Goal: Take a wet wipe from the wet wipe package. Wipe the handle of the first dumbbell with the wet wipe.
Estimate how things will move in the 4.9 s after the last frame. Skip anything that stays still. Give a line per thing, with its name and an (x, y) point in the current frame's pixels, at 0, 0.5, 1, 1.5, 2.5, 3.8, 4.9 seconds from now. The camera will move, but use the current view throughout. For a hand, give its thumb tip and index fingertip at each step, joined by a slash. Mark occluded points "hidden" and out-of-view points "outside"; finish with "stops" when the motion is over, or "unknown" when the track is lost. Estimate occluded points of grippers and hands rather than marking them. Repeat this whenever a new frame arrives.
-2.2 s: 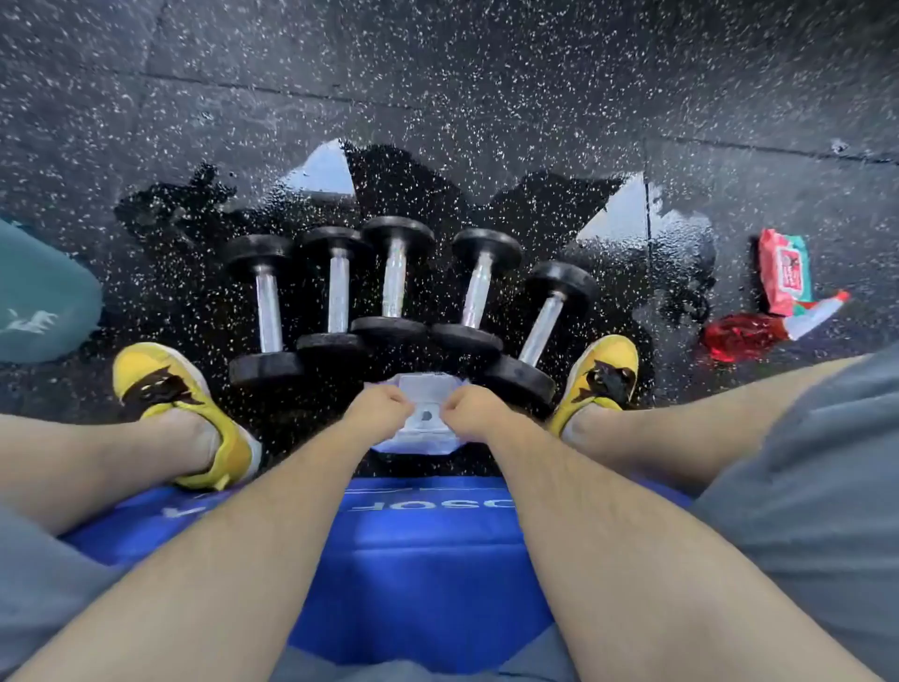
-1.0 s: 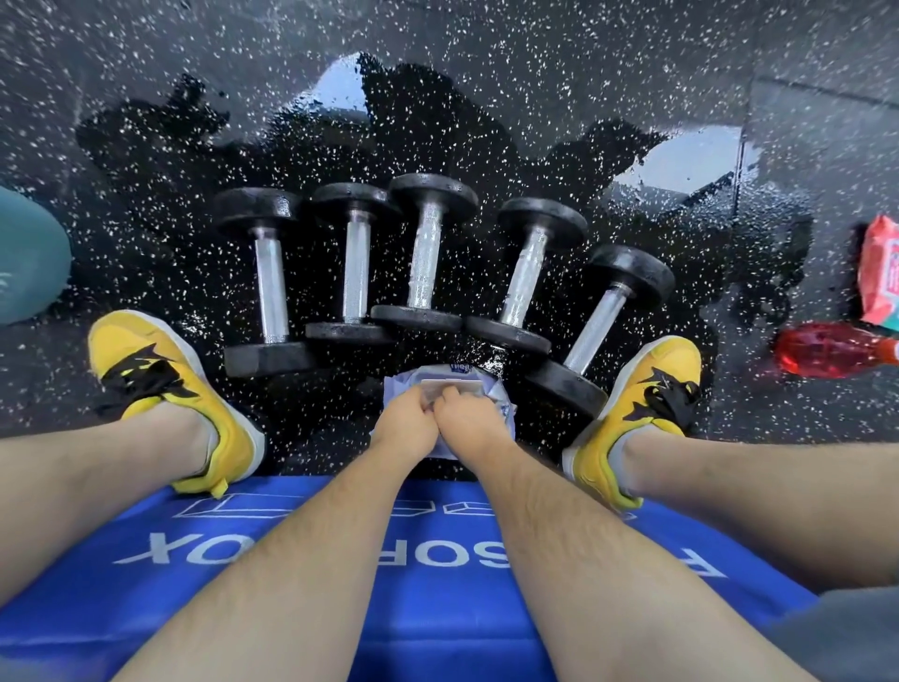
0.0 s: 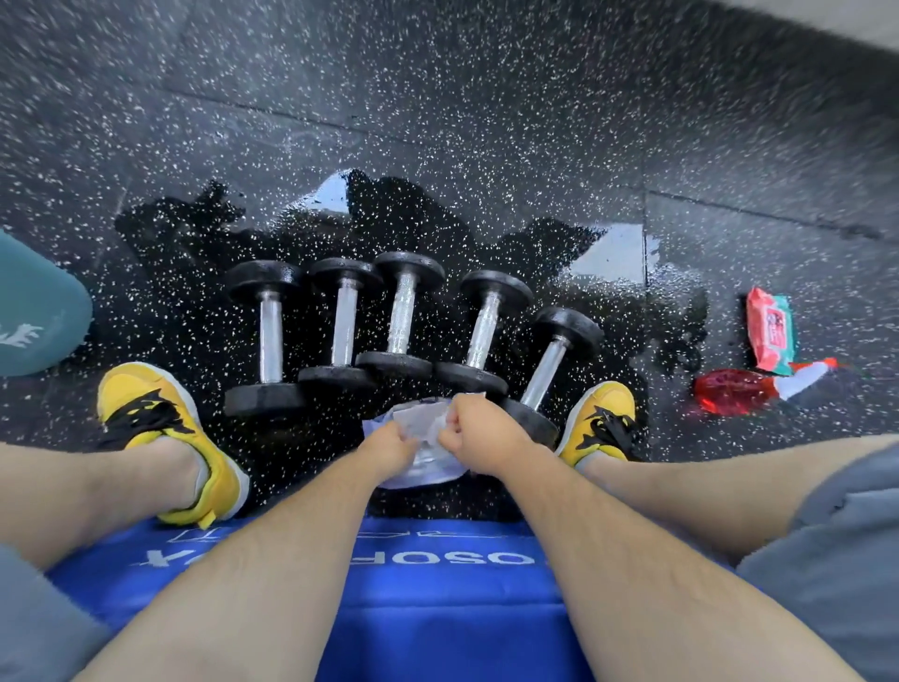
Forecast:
white wet wipe: (430, 419) (425, 350) (408, 367) (378, 337) (404, 335) (405, 327) (434, 342)
left hand: (413, 441)/(408, 448) (415, 348)/(420, 338) (390, 323)/(383, 289) (366, 286)/(368, 283) (324, 261)/(365, 297) (396, 320)/(377, 308) (339, 342)/(346, 284)
right hand: (450, 430)/(459, 437) (467, 372)/(486, 394) (409, 350)/(410, 336) (399, 336)/(419, 301) (453, 311)/(473, 268) (446, 289)/(443, 319) (443, 306)/(454, 316)

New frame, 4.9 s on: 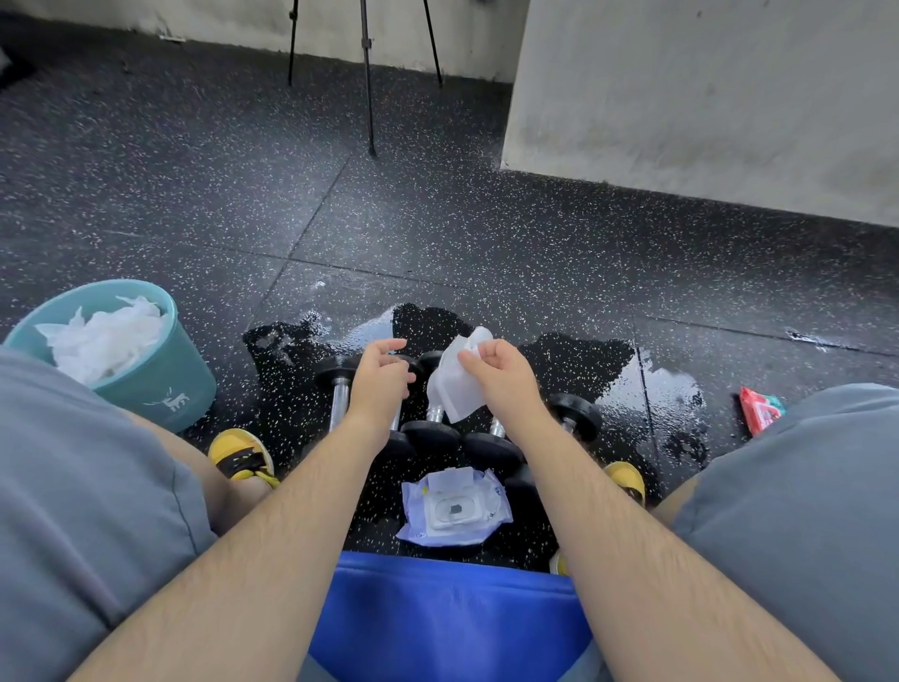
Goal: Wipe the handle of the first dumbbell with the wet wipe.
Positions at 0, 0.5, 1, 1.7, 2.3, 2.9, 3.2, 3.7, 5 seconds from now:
white wet wipe: (458, 377) (442, 383) (447, 374) (402, 364) (351, 386) (335, 387) stops
left hand: (398, 379)/(405, 346) (422, 367)/(435, 351) (443, 360)/(423, 355) (398, 374)/(397, 362) (321, 398)/(328, 393) (328, 401)/(339, 401) (324, 411)/(336, 397) (333, 396)/(342, 402) (310, 397)/(323, 407)
right hand: (463, 353)/(470, 362) (455, 379)/(454, 357) (464, 353)/(464, 362) (396, 371)/(404, 362) (362, 388)/(359, 389) (342, 391)/(341, 401) (339, 394)/(340, 404) (348, 394)/(344, 401) (347, 390)/(341, 399)

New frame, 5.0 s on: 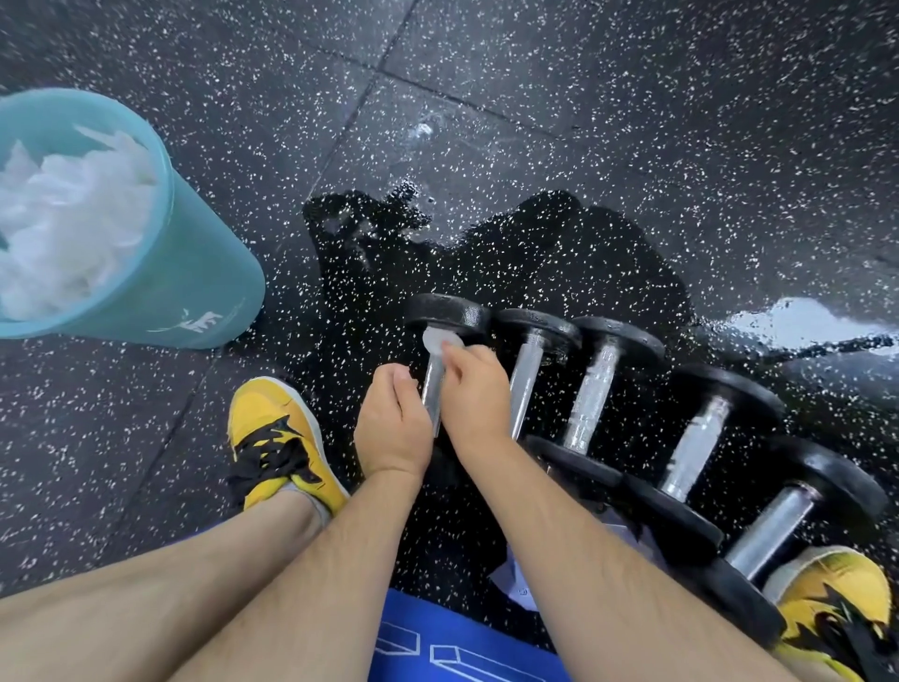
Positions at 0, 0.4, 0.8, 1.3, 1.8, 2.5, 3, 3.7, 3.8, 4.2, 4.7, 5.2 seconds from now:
white wet wipe: (441, 340) (430, 364) (423, 363) (441, 354) (430, 368) (423, 367) (422, 360) (445, 367) (437, 382) (416, 386) (414, 385) (435, 343)
left hand: (397, 373)/(413, 381) (389, 377)/(409, 387) (383, 378)/(403, 391) (383, 377)/(402, 389) (385, 375)/(402, 391) (381, 376)/(400, 388) (375, 380)/(394, 388) stops
right hand: (453, 356)/(441, 364) (447, 395)/(428, 391) (427, 400)/(424, 402) (458, 361)/(441, 370) (455, 375)/(434, 391) (437, 397)/(428, 409) (451, 375)/(430, 372) (461, 373)/(449, 371) (453, 392)/(443, 392) (437, 397)/(429, 399) (437, 410)/(431, 414) (463, 360)/(451, 375)

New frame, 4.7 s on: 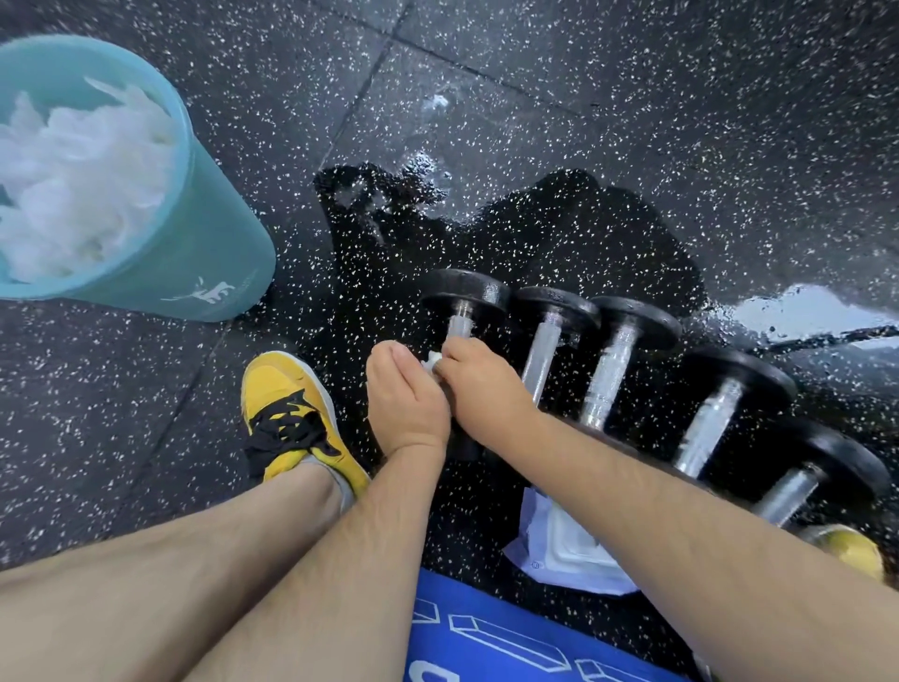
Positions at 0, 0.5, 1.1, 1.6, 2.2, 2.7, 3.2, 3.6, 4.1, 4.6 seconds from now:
white wet wipe: (433, 361) (455, 319) (434, 371) (448, 352) (434, 386) (440, 400) (446, 414) (431, 380) (473, 331) (437, 410)
left hand: (394, 351)/(407, 358) (396, 352)/(410, 361) (395, 355)/(409, 360) (397, 361)/(407, 359) (398, 366)/(409, 370) (397, 365)/(407, 372) (396, 365)/(408, 371) (400, 364)/(410, 369) (399, 363)/(412, 370) (421, 345)/(431, 351)
right hand: (455, 387)/(449, 391) (483, 336)/(471, 352) (447, 386)/(443, 394) (478, 360)/(465, 366) (454, 391)/(438, 394) (455, 404)/(435, 415) (458, 407)/(442, 412) (445, 387)/(434, 389) (493, 335)/(480, 337) (465, 405)/(447, 405)

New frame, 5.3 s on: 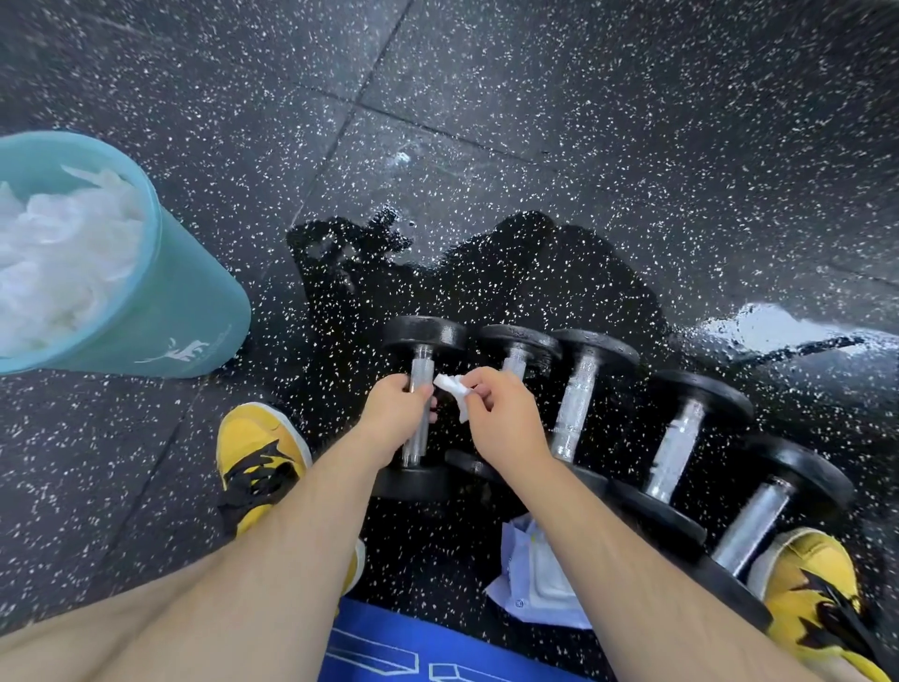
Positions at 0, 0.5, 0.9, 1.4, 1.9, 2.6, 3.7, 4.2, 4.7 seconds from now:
white wet wipe: (454, 391) (418, 350) (414, 355) (429, 358) (428, 363) (436, 364) (435, 369) (433, 375) (433, 357)
left hand: (425, 384)/(429, 391) (427, 386)/(424, 385) (397, 377)/(409, 356) (425, 355)/(427, 389) (427, 372)/(435, 391) (418, 360)/(424, 362) (425, 354)/(421, 385) (419, 363)/(419, 387) (427, 370)/(433, 377)
right hand: (474, 392)/(458, 386) (445, 367)/(435, 369) (414, 399)/(417, 355) (443, 382)/(427, 377) (410, 391)/(392, 391) (458, 397)/(446, 379) (462, 411)/(451, 395) stops

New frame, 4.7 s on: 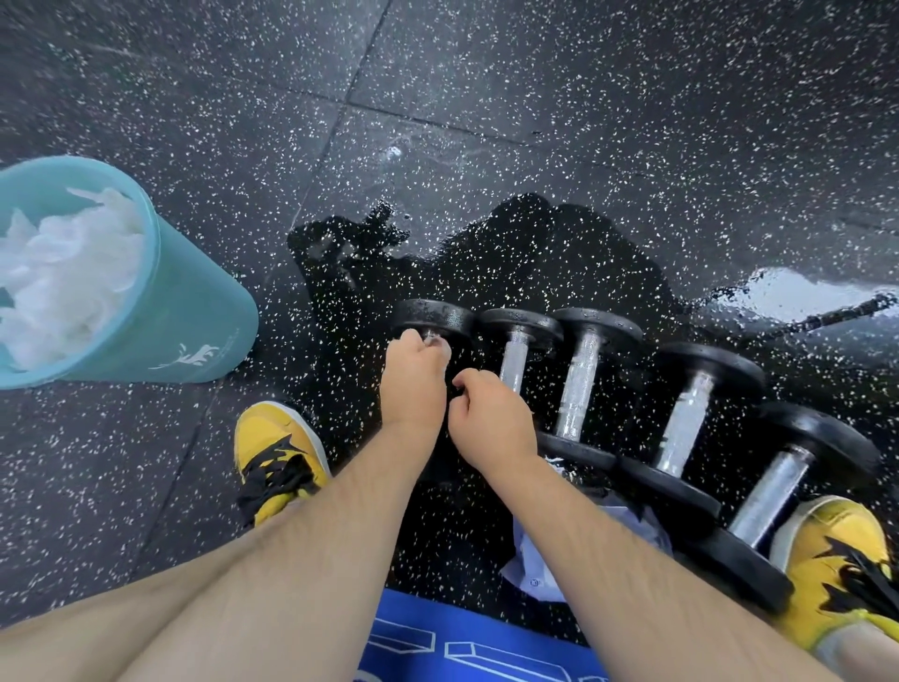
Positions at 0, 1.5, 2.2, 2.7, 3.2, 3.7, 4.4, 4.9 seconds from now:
white wet wipe: (434, 342) (434, 362) (443, 361) (415, 371) (424, 368) (409, 389) (415, 374) (402, 384)
left hand: (429, 355)/(435, 361) (409, 364)/(430, 358) (417, 385)/(442, 364) (395, 400)/(414, 374) (387, 394)/(414, 376) (381, 400)/(405, 379) (378, 400)/(398, 379) (361, 397)/(369, 382)
right hand: (465, 394)/(455, 385) (471, 394)/(459, 394) (447, 367)/(438, 379) (428, 378)/(427, 399) (443, 371)/(429, 384) (427, 393)/(409, 388) (439, 380)/(422, 373) (428, 389)/(407, 393)

